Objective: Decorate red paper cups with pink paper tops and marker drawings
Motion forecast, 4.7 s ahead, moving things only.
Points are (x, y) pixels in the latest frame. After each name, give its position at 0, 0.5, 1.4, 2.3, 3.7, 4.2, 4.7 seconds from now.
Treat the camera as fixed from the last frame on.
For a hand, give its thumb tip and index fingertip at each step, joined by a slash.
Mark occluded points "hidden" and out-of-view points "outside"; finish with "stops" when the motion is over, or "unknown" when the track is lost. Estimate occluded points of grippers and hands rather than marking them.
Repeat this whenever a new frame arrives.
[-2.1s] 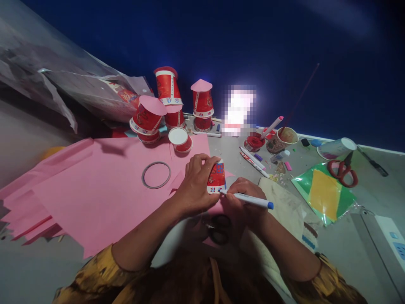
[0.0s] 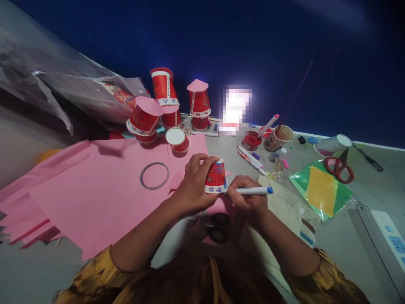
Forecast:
white marker with blue end: (248, 191) (255, 181) (248, 193) (248, 192) (245, 196) (245, 194) (247, 193)
left hand: (216, 190)/(219, 159) (222, 194)/(220, 156) (226, 196)/(221, 157) (225, 197)/(221, 157) (225, 192)/(222, 158) stops
right hand: (229, 188)/(231, 194) (238, 179)/(238, 185) (229, 189)/(229, 194) (230, 189)/(230, 195) (227, 192)/(226, 198) (228, 190)/(227, 196) (230, 188)/(229, 195)

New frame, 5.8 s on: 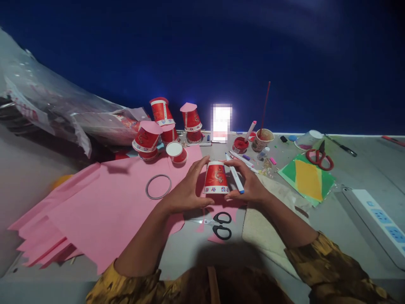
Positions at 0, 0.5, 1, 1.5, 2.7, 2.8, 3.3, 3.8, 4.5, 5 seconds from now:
red paper cup with blue drawings and white band: (216, 178) (208, 174) (210, 177) (210, 178) (212, 180) stops
white marker with blue end: (235, 174) (251, 178) (244, 184) (243, 185) stops
left hand: (215, 202)/(212, 158) (208, 189)/(207, 160) (207, 192)/(212, 163) (208, 193)/(212, 163) (209, 194)/(215, 165) (209, 194)/(215, 165) (209, 197)/(215, 167) (209, 197)/(216, 167) (210, 197)/(215, 168) (213, 197)/(216, 168)
right hand: (224, 201)/(224, 165) (238, 177)/(231, 172) (230, 184)/(229, 186) (229, 185)/(228, 188) (228, 186)/(227, 190) (228, 186)/(227, 191) (227, 188)/(226, 191) (227, 189)/(226, 193) stops

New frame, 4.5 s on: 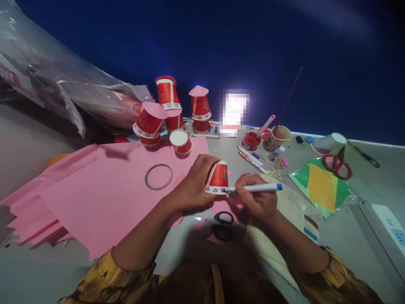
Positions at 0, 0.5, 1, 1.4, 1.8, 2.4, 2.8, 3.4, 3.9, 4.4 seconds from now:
white marker with blue end: (254, 188) (253, 189) (255, 188) (254, 188) (254, 189) (250, 191) (249, 191) (252, 189) (248, 180) (240, 173)
left hand: (214, 194)/(223, 163) (217, 194)/(223, 163) (215, 193)/(224, 162) (214, 194)/(225, 162) (222, 196)/(225, 164) (223, 197)/(227, 166) (222, 197)/(226, 167) (224, 197)/(227, 165) (226, 196)/(225, 155) (226, 205)/(222, 152)
right hand: (237, 187)/(236, 192) (236, 188)/(235, 194) (237, 188)/(238, 193) (236, 188)/(237, 193) (238, 188)/(237, 194) (233, 190)/(232, 196) (233, 190)/(233, 196) (237, 188)/(236, 194) (230, 187)/(232, 169) (225, 204)/(229, 162)

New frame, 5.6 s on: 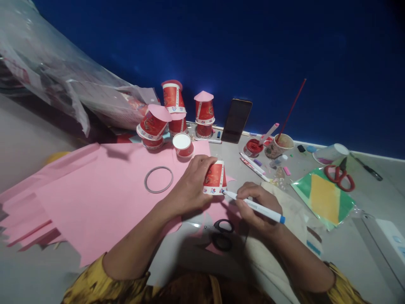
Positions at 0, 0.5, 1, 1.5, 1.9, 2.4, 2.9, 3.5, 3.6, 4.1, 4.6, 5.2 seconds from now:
red paper cup with blue drawings and white band: (215, 178) (215, 180) (216, 180) (215, 180) (216, 182) (216, 184) (216, 184) (217, 184) (217, 184) (217, 184) (217, 181) (224, 183)
white marker with blue end: (254, 206) (252, 206) (253, 206) (256, 204) (253, 207) (249, 207) (248, 210) (245, 210) (246, 210) (250, 211) (262, 186) (247, 178)
left hand: (219, 194)/(221, 162) (217, 194)/(222, 163) (217, 194)/(222, 165) (216, 194)/(222, 164) (220, 198)/(222, 165) (218, 197)/(223, 167) (216, 196)/(222, 168) (217, 197)/(223, 169) (217, 196)/(223, 169) (217, 196)/(223, 169) (222, 196)/(223, 161) (223, 211)/(225, 159)
right hand: (238, 200)/(238, 202) (236, 201)/(235, 202) (238, 200)/(237, 201) (240, 197)/(241, 199) (238, 201)/(238, 204) (234, 203)/(232, 204) (233, 204)/(233, 207) (229, 205)/(228, 208) (230, 205)/(229, 208) (234, 205)/(233, 208) (247, 186)/(243, 175) (232, 208)/(236, 168)

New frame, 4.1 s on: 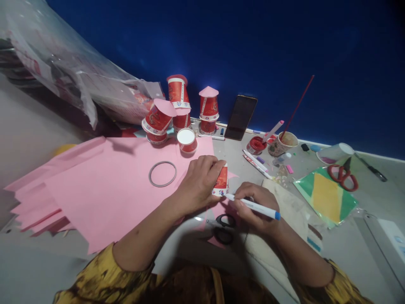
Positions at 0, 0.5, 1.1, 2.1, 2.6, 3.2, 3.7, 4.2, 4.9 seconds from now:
red paper cup with blue drawings and white band: (220, 180) (220, 176) (227, 178) (220, 172) stops
white marker with blue end: (253, 205) (265, 181) (251, 174) (263, 199) (260, 198) (262, 200) (262, 200) (264, 199) (259, 199)
left hand: (220, 191)/(227, 164) (224, 191)/(227, 156) (226, 205)/(229, 155) (221, 187)/(223, 155) (221, 189)/(224, 156) stops
right hand: (237, 200)/(236, 203) (251, 182)/(246, 171) (235, 202)/(240, 164) (246, 191)/(245, 196) (243, 191)/(242, 196) (244, 194)/(243, 200) (245, 194)/(244, 201) (247, 192)/(247, 199) (244, 194)/(244, 194)

